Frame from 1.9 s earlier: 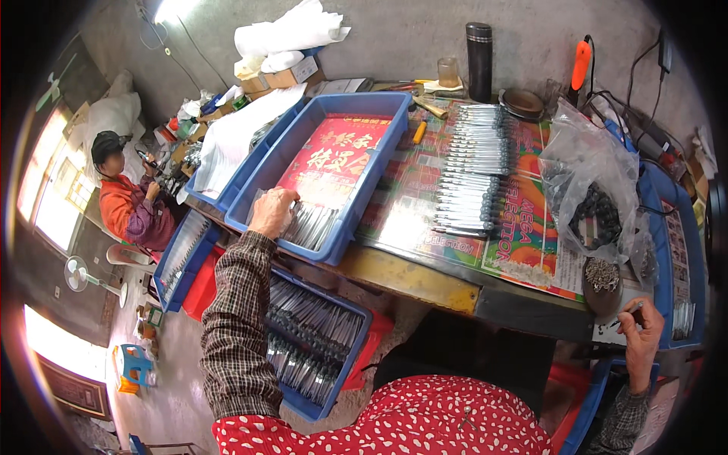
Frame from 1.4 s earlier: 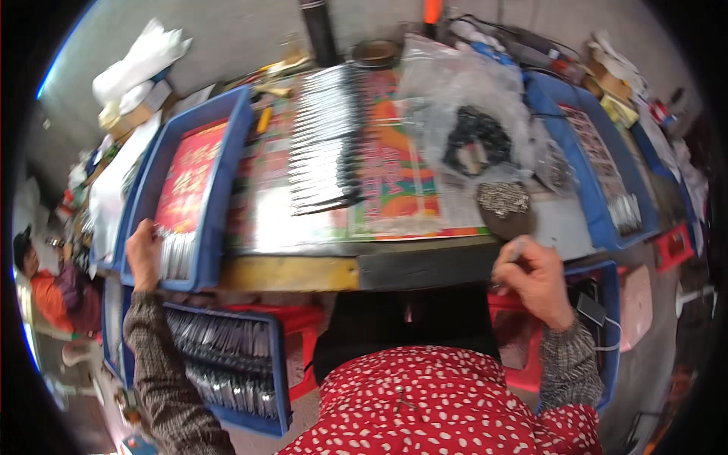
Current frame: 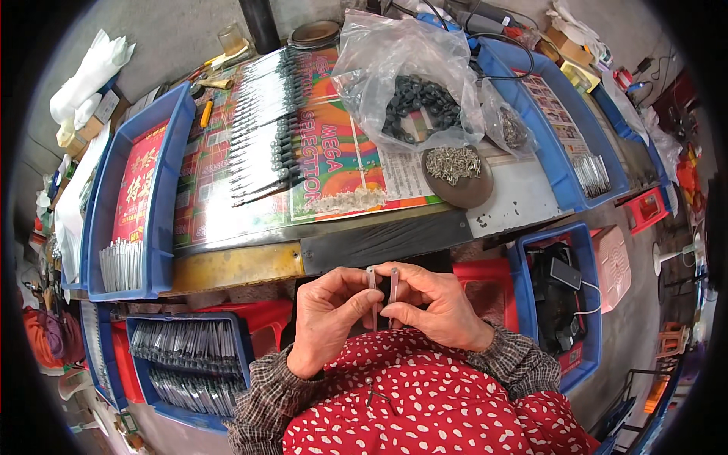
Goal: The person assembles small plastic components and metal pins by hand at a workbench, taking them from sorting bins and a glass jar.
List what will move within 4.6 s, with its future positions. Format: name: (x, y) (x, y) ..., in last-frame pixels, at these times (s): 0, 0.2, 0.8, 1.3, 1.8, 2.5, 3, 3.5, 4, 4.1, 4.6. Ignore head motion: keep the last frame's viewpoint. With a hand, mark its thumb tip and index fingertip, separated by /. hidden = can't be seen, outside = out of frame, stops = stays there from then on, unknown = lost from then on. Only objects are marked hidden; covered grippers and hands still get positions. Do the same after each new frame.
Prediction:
silver metal compass leg: (372, 296) (372, 297) (381, 297) (381, 297) (381, 284) (366, 175) (373, 278) (377, 246) (358, 252) (355, 252) (345, 255)
silver metal compass leg: (394, 296) (391, 298) (389, 297) (388, 296) (388, 284) (375, 175) (380, 280) (383, 249) (361, 257) (358, 256) (348, 259)
left hand: (376, 291)/(375, 283) (378, 293)/(376, 284) (382, 294)/(386, 284) (383, 294)/(387, 285) (382, 277)/(386, 272) (371, 165)/(375, 157) (382, 268)/(385, 263) (383, 255)/(375, 235) (360, 260)/(358, 245) (358, 260)/(356, 246) (351, 260)/(346, 246)
right hand: (385, 310)/(374, 264) (384, 313)/(373, 267) (385, 310)/(374, 265) (383, 311)/(373, 265) (383, 298)/(371, 246) (363, 192)/(351, 134) (394, 255)/(380, 238) (390, 244)/(383, 228) (430, 130)/(428, 125) (435, 113)/(430, 110) (428, 110)/(422, 106)

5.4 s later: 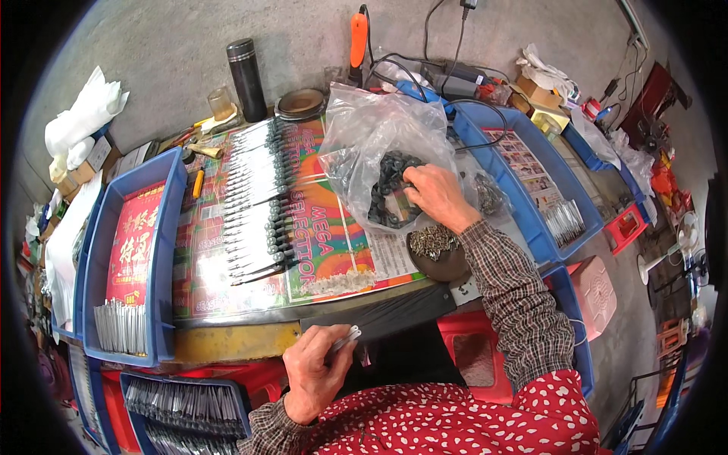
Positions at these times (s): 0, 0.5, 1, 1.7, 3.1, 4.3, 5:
silver metal compass leg: (346, 337) (348, 345) (365, 363) (366, 371) (358, 364) (360, 363) (373, 367)
silver metal compass leg: (349, 340) (351, 348) (367, 366) (368, 374) (360, 366) (362, 366) (375, 369)
dark plastic compass head: hidden (419, 212) (392, 347) (385, 360) (375, 354) (378, 352) (383, 359)
left hand: (348, 343)/(345, 331) (351, 350)/(347, 338) (367, 369)/(367, 353) (371, 372)/(372, 359) (364, 365)/(363, 353) (368, 365)/(364, 351) (377, 371)/(375, 355)
right hand: (408, 191)/(415, 185) (412, 221)/(413, 206) (396, 352)/(385, 337) (388, 363)/(376, 353) (438, 293)/(443, 277) (445, 284)/(447, 278) (387, 357)/(389, 348)

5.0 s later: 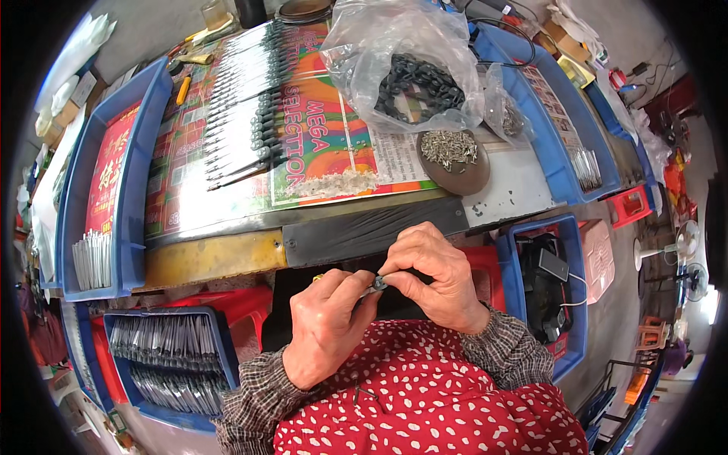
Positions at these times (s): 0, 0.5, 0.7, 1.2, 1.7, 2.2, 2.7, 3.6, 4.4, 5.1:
silver metal compass leg: (366, 291) hidden hidden hidden (353, 277) (353, 279) (350, 282) (369, 295) hidden hidden
silver metal compass leg: (369, 293) hidden hidden hidden (355, 279) (355, 281) (352, 285) (371, 297) hidden hidden
dark plastic compass head: (380, 282) (374, 285) (371, 288) (381, 268) (369, 266) (370, 268) (369, 270) (382, 287) (373, 283) (364, 266)
left hand: (371, 296)/(370, 276) (366, 296)/(367, 275) (364, 295)/(366, 276) (364, 283)/(368, 265) (352, 281)/(352, 263) (354, 283)/(354, 266) (354, 283)/(354, 269) (371, 299)/(373, 280) (367, 294)/(367, 275) (357, 280)/(356, 259)
right hand: (384, 280)/(389, 268) (383, 286)/(382, 270) (382, 292)/(380, 275) (434, 222)/(443, 199) (449, 201)/(467, 170) (440, 196)/(457, 176) (446, 199)/(453, 192) (384, 285)/(390, 274) (386, 288)/(384, 277) (376, 276)/(369, 258)

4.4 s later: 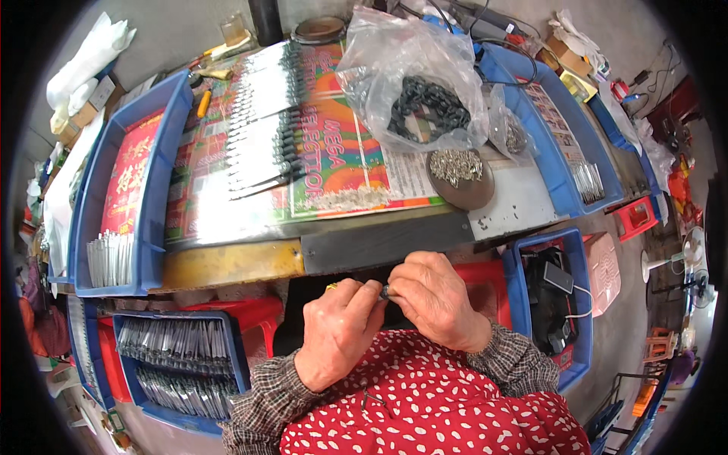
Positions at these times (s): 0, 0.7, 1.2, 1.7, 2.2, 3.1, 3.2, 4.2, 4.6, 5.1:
silver metal compass leg: hidden hidden (370, 294) (360, 283) (351, 272) hidden hidden hidden hidden hidden
silver metal compass leg: hidden hidden (372, 297) (362, 286) (353, 275) hidden hidden hidden hidden hidden
dark plastic compass head: (384, 292) (377, 276) (390, 286) (388, 281) (370, 262) (283, 119) (282, 119) hidden hidden hidden
left hand: (378, 303)/(379, 285) (370, 290)/(370, 270) (378, 295)/(380, 279) (375, 295)/(378, 276) (353, 275)/(356, 256) (273, 128)/(279, 113) (273, 128)/(280, 113) (216, 189)/(222, 177) (128, 232)/(129, 221) (139, 243)/(145, 227)
right hand: (397, 298)/(395, 286) (388, 286)/(382, 269) (399, 283)/(388, 276) (384, 284)/(384, 275) (407, 258)/(402, 241) (402, 260)/(399, 247) (402, 261)/(399, 248) (414, 251)/(408, 243) (413, 245)/(408, 240) (418, 248)/(412, 246)

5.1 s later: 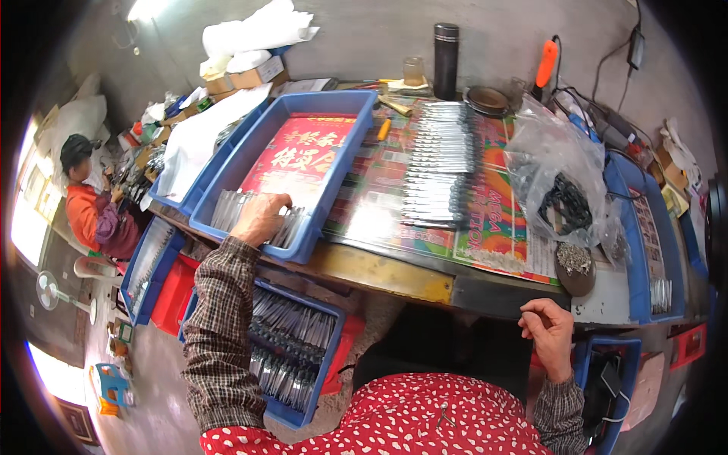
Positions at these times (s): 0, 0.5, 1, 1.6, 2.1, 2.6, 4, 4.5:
silver metal compass leg: hidden hidden hidden hidden (374, 239) (450, 293) (499, 336) (501, 334)
silver metal compass leg: hidden hidden hidden hidden hidden (629, 294) (504, 338) (505, 336)
left hand: (278, 214)/(289, 204) (251, 201)/(262, 193) (245, 193)/(247, 185) (294, 182)/(294, 166) (375, 233)/(380, 219) (449, 287)/(452, 280) (500, 333)/(506, 325) (501, 331)/(507, 324)
right hand: (528, 312)/(524, 309) (570, 307)/(571, 301) (654, 277)/(654, 272) (643, 283)/(641, 275) (644, 290)/(648, 286) (625, 294)/(626, 292) (495, 345)/(504, 308) (496, 343)/(505, 305)

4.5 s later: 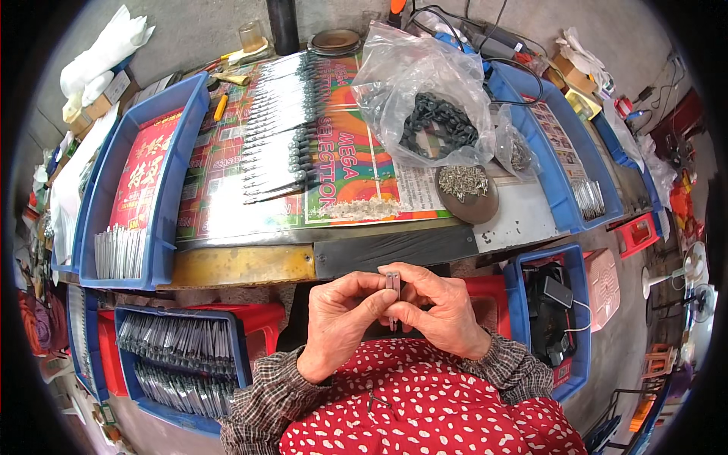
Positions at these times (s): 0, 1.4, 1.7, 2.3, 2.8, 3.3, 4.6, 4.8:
silver metal compass leg: (390, 298) (376, 279) (368, 276) (368, 279) (389, 300) (389, 304) (387, 320) (388, 320)
silver metal compass leg: (397, 298) (380, 283) (371, 280) (371, 282) (391, 305) (391, 308) (389, 322) (390, 322)
dark plastic compass head: hidden hidden (440, 132) (443, 149) (430, 276) (418, 289) (403, 313) (403, 314)
left hand: (388, 294)/(394, 283) (380, 287)/(379, 272) (367, 283)/(368, 267) (366, 289)/(366, 272) (391, 308)/(393, 291) (389, 311)/(393, 295) (388, 323)/(392, 307) (388, 323)/(393, 308)
right hand: (390, 309)/(384, 263) (454, 172)/(452, 165) (447, 135)/(443, 130) (446, 156)/(438, 143) (431, 284)/(429, 267) (420, 296)/(416, 279) (406, 317)/(399, 304) unknown

